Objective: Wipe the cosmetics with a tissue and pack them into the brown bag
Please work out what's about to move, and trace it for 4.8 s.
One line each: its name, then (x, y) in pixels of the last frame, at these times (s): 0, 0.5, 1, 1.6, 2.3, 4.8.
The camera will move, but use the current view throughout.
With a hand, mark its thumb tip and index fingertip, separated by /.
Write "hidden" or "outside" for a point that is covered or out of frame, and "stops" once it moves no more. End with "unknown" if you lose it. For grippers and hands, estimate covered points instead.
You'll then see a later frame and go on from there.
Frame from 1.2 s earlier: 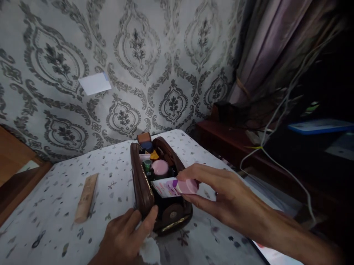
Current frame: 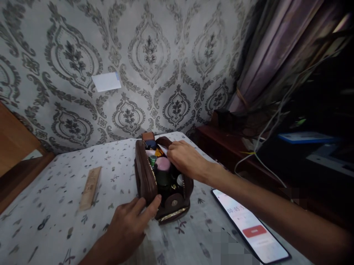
beige cosmetic tube: (91, 188) (91, 188) (94, 179) outside (93, 262) (69, 264)
white tissue: (123, 208) (109, 199) (93, 182) outside (91, 216) hidden
left hand: (132, 224)/(160, 195) (105, 198)/(113, 179) (97, 189)/(90, 178) outside/(77, 247) (92, 217)/(94, 217) (62, 208)/(75, 211)
right hand: (171, 157)/(172, 161) (174, 156)/(171, 160) (128, 247)/(124, 256) outside/(90, 261) outside/(109, 248) outside

